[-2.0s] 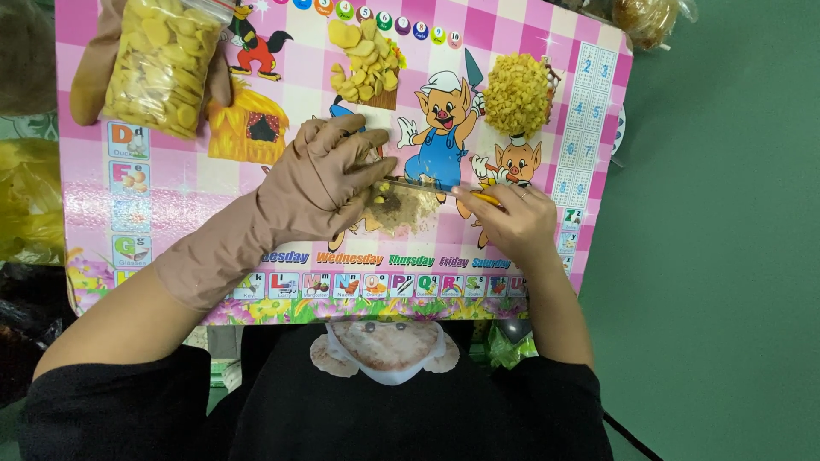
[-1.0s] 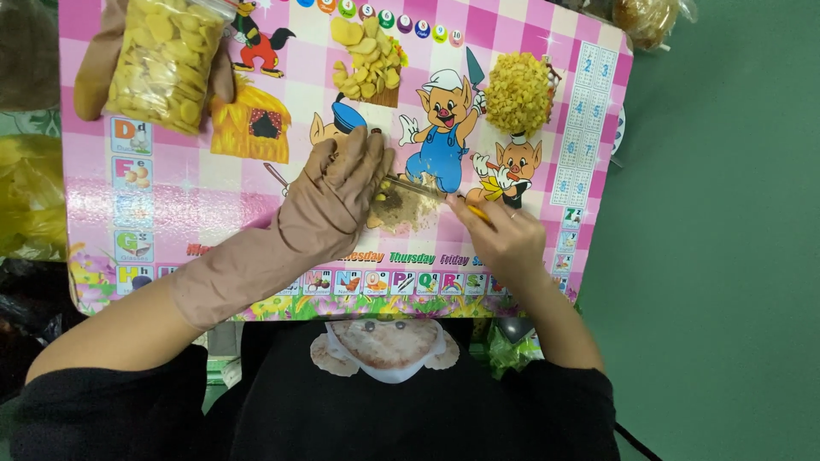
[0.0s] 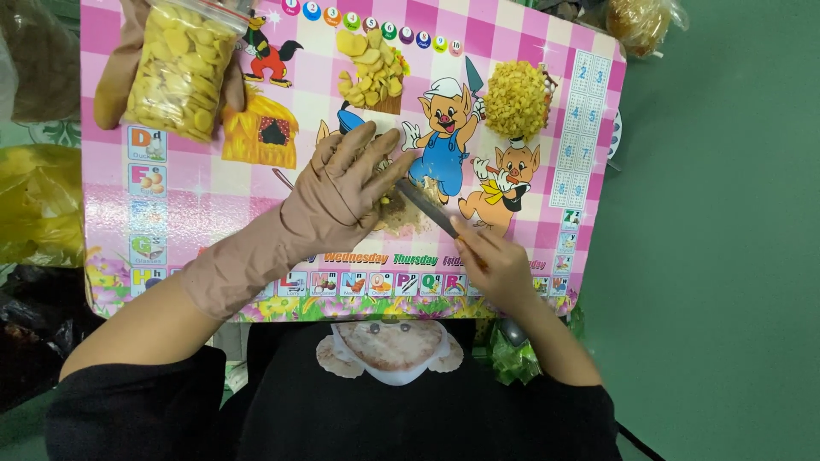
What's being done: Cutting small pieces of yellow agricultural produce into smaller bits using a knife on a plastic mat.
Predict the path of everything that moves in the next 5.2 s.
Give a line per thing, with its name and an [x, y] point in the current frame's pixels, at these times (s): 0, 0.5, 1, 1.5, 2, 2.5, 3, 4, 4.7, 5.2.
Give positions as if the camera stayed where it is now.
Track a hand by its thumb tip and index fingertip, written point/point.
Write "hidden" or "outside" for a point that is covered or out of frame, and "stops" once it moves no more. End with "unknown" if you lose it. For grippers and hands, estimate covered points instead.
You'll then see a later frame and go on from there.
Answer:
knife with orange handle: [455, 233] [456, 222] [455, 226] [451, 230] [448, 224] [456, 212] [459, 213] [463, 206] [461, 203] [495, 183]
left hand: [372, 205]/[414, 154] [366, 191]/[402, 155] [372, 191]/[403, 160] [373, 177]/[396, 158] [373, 187]/[397, 154] [371, 187]/[404, 168] [378, 192]/[402, 175] [363, 187]/[402, 168] [369, 191]/[396, 181] [357, 176]/[405, 138]
right hand: [458, 245]/[450, 223] [464, 238]/[455, 220] [465, 236]/[451, 219] [461, 242]/[449, 226] [460, 237]/[446, 223] [469, 224]/[455, 213] [472, 223]/[453, 217] [471, 211]/[455, 210] [467, 209]/[450, 206] [499, 191]/[495, 189]

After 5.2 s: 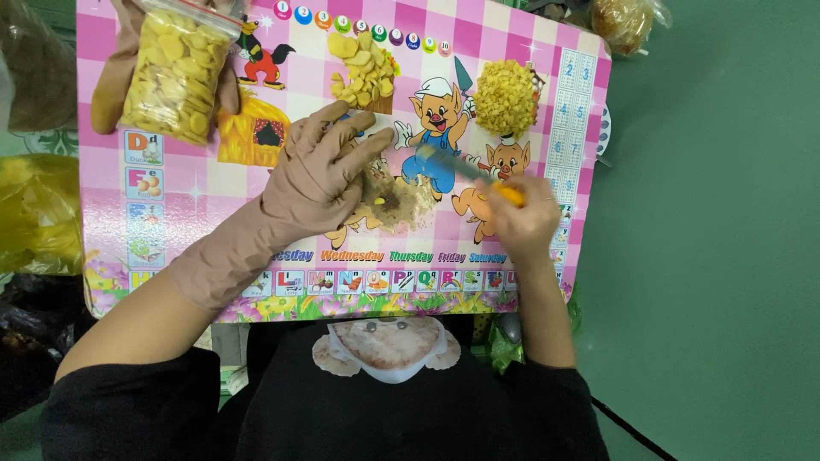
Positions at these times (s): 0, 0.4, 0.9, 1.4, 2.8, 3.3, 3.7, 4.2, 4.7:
knife with orange handle: [484, 181] [549, 150] [566, 155] [574, 158] [566, 166] [447, 211] [451, 209] [452, 192] [448, 203]
left hand: [349, 177]/[394, 137] [417, 200]/[461, 166] [543, 174]/[563, 114] [538, 157]/[559, 99] [504, 69]/[522, 37] [353, 184]/[376, 185] [344, 187]/[376, 181] [342, 191]/[386, 172] [347, 192]/[383, 180]
right hand: [489, 188]/[484, 187] [554, 169]/[549, 156] [565, 169]/[562, 152] [571, 172]/[572, 157] [569, 181]/[575, 157] [448, 214]/[445, 205] [449, 207]/[456, 195] [451, 195]/[460, 190] [449, 204]/[456, 200]

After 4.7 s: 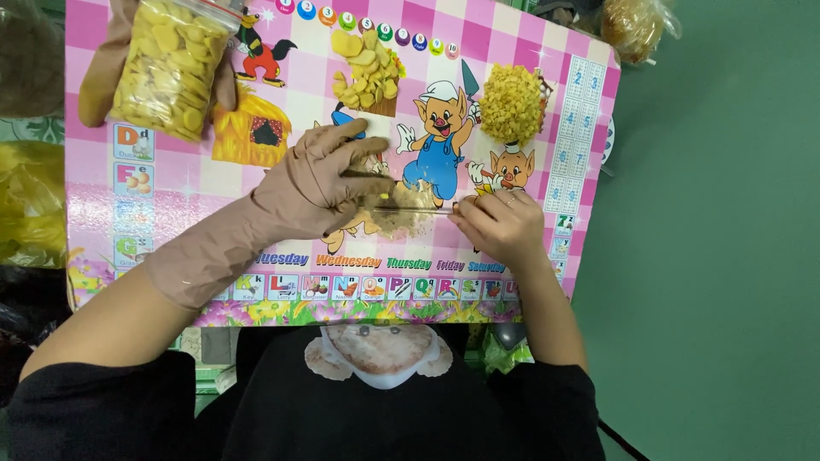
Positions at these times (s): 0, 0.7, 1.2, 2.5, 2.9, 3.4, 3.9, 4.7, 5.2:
knife with orange handle: [452, 211] [461, 201] [453, 206] [451, 206] [448, 213] [445, 215] [447, 220] [451, 215] [454, 229]
small yellow produce piece: [384, 196] [384, 196] [389, 202] [385, 203] [382, 205] [382, 205] [381, 210] [381, 207] [381, 215]
left hand: [350, 197]/[388, 187] [350, 194]/[384, 184] [357, 205]/[397, 190] [404, 252]/[395, 167] [415, 256]/[391, 160] [411, 267]/[395, 169] [409, 258]/[393, 160] [405, 253]/[398, 169] [396, 251]/[396, 173]
right hand: [453, 213]/[461, 208] [465, 207]/[475, 201] [454, 208]/[463, 205] [453, 205]/[461, 207] [459, 212]/[461, 210] [463, 221]/[455, 217] [453, 225]/[446, 226] [451, 219]/[456, 218] [458, 228]/[463, 235]

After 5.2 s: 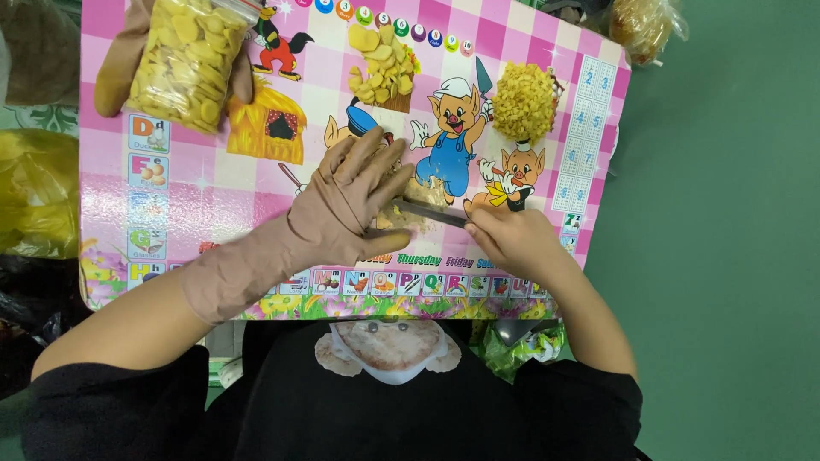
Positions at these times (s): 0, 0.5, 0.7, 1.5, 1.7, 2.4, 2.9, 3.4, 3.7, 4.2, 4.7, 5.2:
left hand: [411, 245]/[411, 166] [404, 239]/[416, 168] [403, 239]/[416, 170] [407, 232]/[406, 185] [407, 234]/[401, 197] [409, 235]/[416, 171] stops
right hand: [470, 223]/[475, 230] [463, 228]/[470, 230] [468, 223]/[476, 237] [475, 234]/[490, 241] [472, 231]/[485, 241] [468, 237]/[444, 213] [465, 233]/[443, 214] [463, 236]/[437, 213] [468, 226]/[442, 207] stops

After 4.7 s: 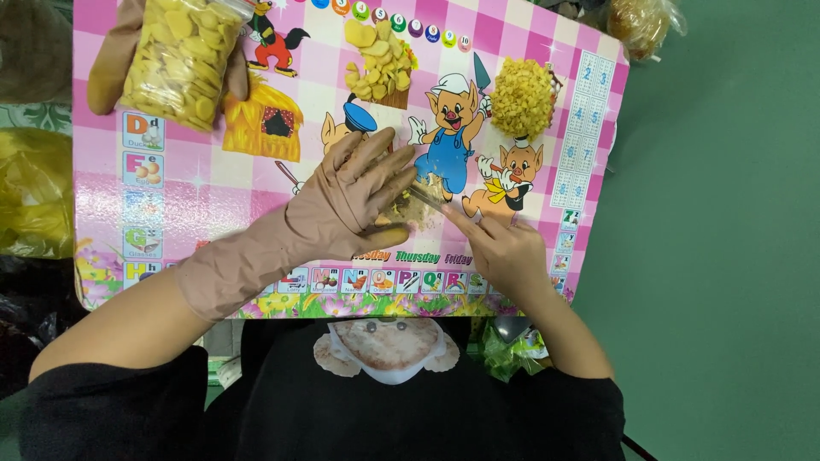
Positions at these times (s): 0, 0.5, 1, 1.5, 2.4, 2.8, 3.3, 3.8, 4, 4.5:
knife with orange handle: [463, 220] [459, 221] [466, 218] [478, 227] [458, 220] [510, 224] [554, 207] [586, 199] stops
small yellow produce piece: [405, 195] [406, 196] [407, 197] [418, 187] [439, 166] hidden hidden hidden hidden hidden
left hand: [409, 237]/[422, 169] [410, 239]/[420, 168] [417, 235]/[430, 173] [422, 215]/[420, 194] [410, 182]/[422, 156] [433, 175]/[448, 147] [432, 171]/[428, 172] [511, 94]/[508, 109] [543, 83]/[548, 79] [561, 82]/[543, 86]
right hand: [474, 229]/[445, 210] [469, 228]/[442, 210] [477, 225]/[450, 208] [496, 242]/[469, 225] [463, 229]/[444, 210] [515, 228]/[508, 198] [556, 208]/[561, 171] [589, 198]/[602, 166] stops

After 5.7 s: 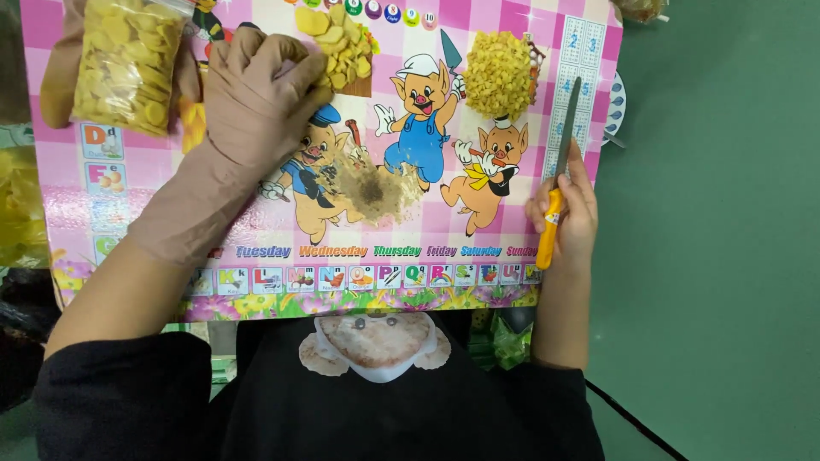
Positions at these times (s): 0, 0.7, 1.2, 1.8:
knife with orange handle: [560, 179] [558, 178] [549, 181] [451, 207]
left hand: [327, 82]/[316, 58] [326, 136]/[333, 142] [379, 210]/[375, 194] [352, 138]/[343, 148]
right hand: [560, 179]/[567, 140] [560, 176]/[569, 138] [548, 183]/[564, 145] [451, 185]/[440, 170]

